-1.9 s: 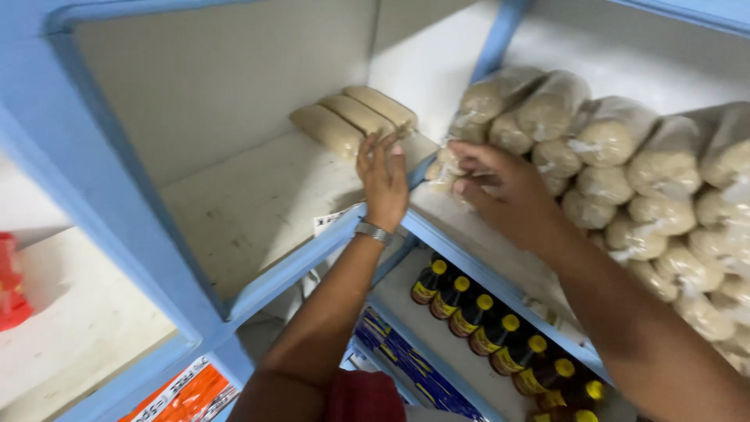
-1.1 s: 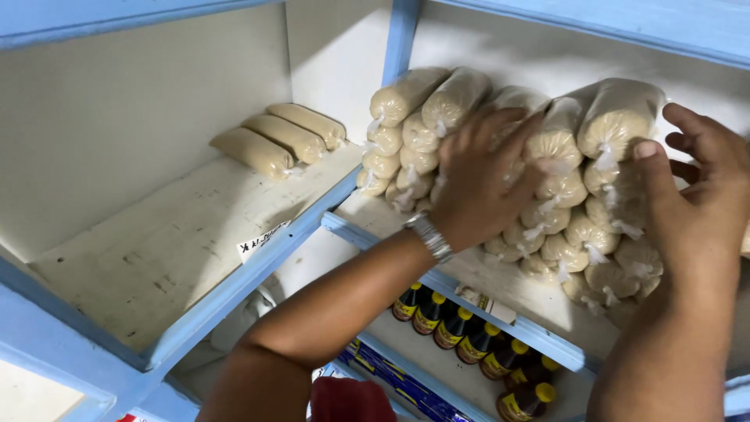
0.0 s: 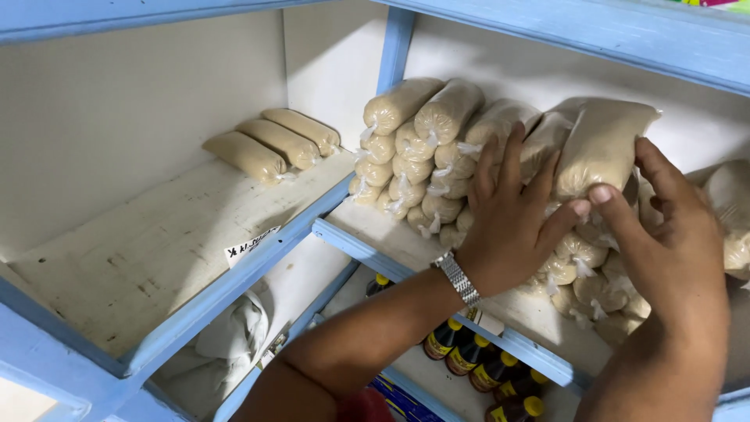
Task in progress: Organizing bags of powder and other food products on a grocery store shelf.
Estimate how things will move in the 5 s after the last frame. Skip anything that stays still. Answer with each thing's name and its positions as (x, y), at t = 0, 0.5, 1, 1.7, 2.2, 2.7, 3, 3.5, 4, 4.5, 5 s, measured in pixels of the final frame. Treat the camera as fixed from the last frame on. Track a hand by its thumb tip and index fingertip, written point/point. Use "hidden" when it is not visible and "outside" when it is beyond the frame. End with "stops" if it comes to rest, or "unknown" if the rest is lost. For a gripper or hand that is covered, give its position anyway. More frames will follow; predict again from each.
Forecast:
tied bag of tan powder: (602, 147) (593, 165) (575, 204) (474, 201) (295, 164) (193, 141) (197, 165) (213, 185) stops
left hand: (582, 213)/(553, 149) (571, 242)/(539, 167) (513, 279)/(509, 217) (403, 292)/(407, 219) (280, 241)/(262, 189) (197, 180)/(179, 161) (207, 186)/(201, 178) (227, 195)/(219, 202) (230, 201)/(219, 204) (238, 187)/(194, 182) (215, 178)/(186, 167)
right hand: (598, 187)/(643, 141) (583, 230)/(626, 174) (536, 285)/(586, 241) (431, 302)/(479, 246) (301, 233)/(316, 184) (218, 170)/(215, 133) (227, 177)/(218, 152) (235, 186)/(228, 170) (233, 185)/(232, 167) (241, 180)/(243, 172) (231, 197)/(236, 169)

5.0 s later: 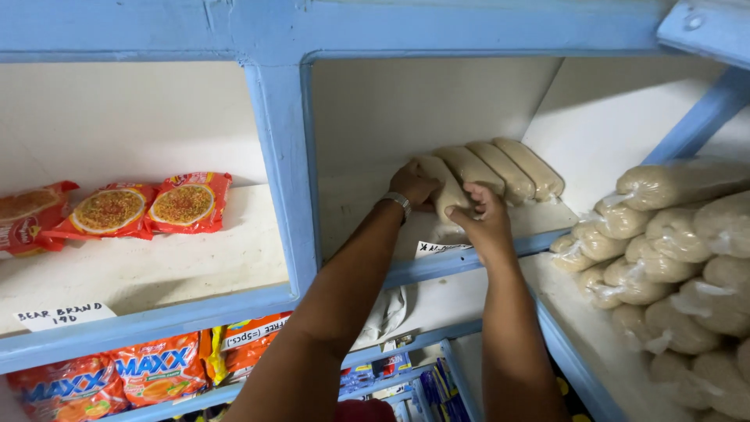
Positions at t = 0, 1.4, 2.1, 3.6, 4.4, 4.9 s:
tied bag of tan powder: (442, 188) (441, 172) (448, 186) (449, 173) stops
left hand: (442, 184)/(423, 165) (461, 200)/(424, 169) (459, 184)/(421, 152) outside outside outside
right hand: (451, 208)/(467, 186) (461, 201)/(462, 187) (490, 222)/(493, 203) outside unknown

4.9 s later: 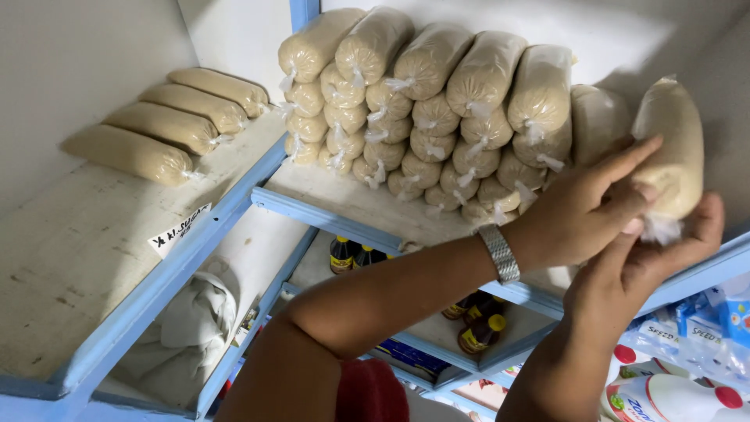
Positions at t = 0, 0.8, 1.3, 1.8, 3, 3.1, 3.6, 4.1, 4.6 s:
tied bag of tan powder: (668, 147) (601, 170) (525, 156) (310, 146) (40, 213) (45, 218) (75, 224) (79, 223) (84, 215)
left hand: (647, 197)/(652, 140) (559, 233)/(553, 169) (478, 255)/(464, 168) (292, 251)/(259, 174) (62, 251)/(45, 224) (64, 249)/(54, 225) (91, 245)/(74, 231) (108, 235)/(81, 233) (121, 231)/(83, 225)
right hand: (623, 218)/(702, 204) (546, 237)/(596, 221) (476, 248)/(515, 240) (313, 253)/(332, 217) (79, 225)/(51, 194) (80, 226)/(51, 197) (114, 213)/(92, 197) (124, 224)/(102, 201) (134, 226)/(111, 204)

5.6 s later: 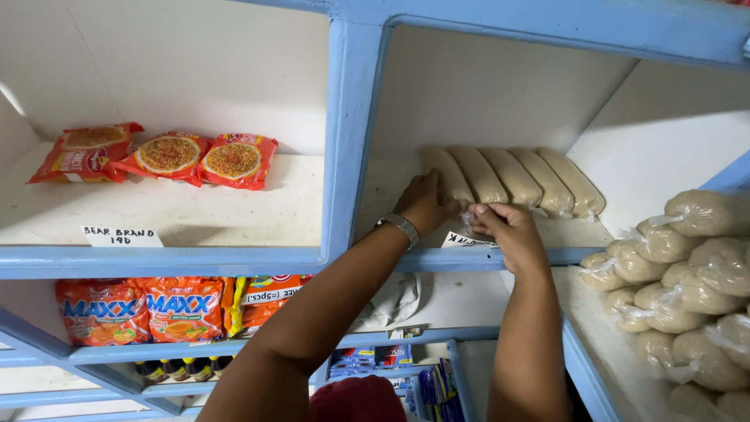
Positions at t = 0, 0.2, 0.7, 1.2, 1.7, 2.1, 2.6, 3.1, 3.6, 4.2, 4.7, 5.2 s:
tied bag of tan powder: (446, 176) (444, 174) (445, 170) (441, 168) (467, 178) stops
left hand: (460, 203)/(438, 174) (456, 203)/(439, 178) (456, 198)/(435, 164) (464, 190)/(456, 165) (722, 332)/outside outside outside outside outside outside outside outside
right hand: (480, 207)/(471, 208) (477, 205)/(469, 203) (479, 206)/(475, 193) (521, 244)/(522, 228) (704, 394)/(735, 363) outside outside outside outside outside outside outside

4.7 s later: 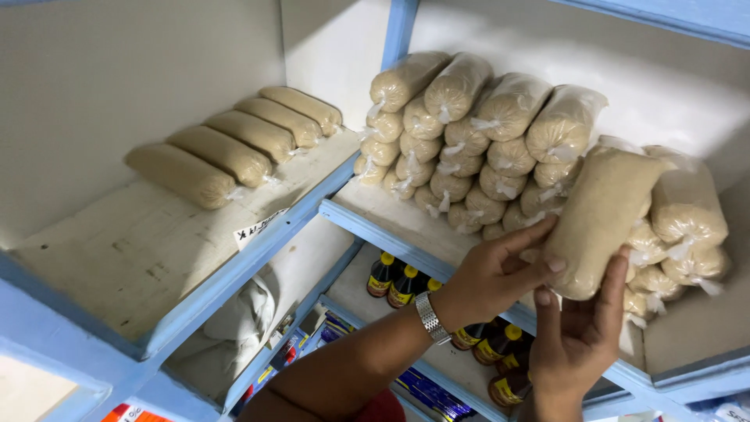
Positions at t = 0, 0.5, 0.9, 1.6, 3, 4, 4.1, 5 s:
tied bag of tan powder: (182, 175) (182, 175) (182, 175) (182, 175) (149, 225) (151, 221) (152, 222) (137, 212)
tied bag of tan powder: (600, 220) (568, 218) (469, 189) (219, 194) (154, 223) (157, 219) (159, 220) (145, 210)
left hand: (555, 266)/(555, 217) (516, 290)/(515, 222) (421, 281)/(413, 207) (208, 260)/(183, 224) (169, 267)/(133, 254) (170, 275)/(147, 260) (172, 278)/(156, 263) (169, 275)/(138, 244)
right hand: (545, 293)/(623, 255) (514, 297)/(590, 259) (433, 282)/(485, 236) (220, 276)/(215, 210) (191, 277)/(166, 239) (200, 269)/(186, 244) (202, 269)/(187, 246) (190, 259)/(159, 241)

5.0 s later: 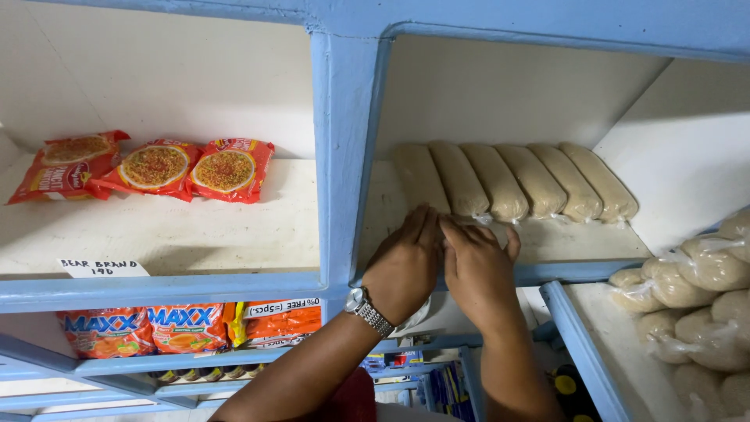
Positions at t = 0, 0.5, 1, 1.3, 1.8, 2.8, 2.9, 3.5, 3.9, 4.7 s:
left hand: (435, 251)/(434, 214) (437, 248)/(431, 211) (442, 258)/(443, 212) (530, 296)/(547, 248) outside outside outside outside outside outside
right hand: (451, 248)/(443, 220) (449, 241)/(439, 216) (501, 293)/(506, 261) (638, 360)/(654, 331) outside outside outside outside outside outside

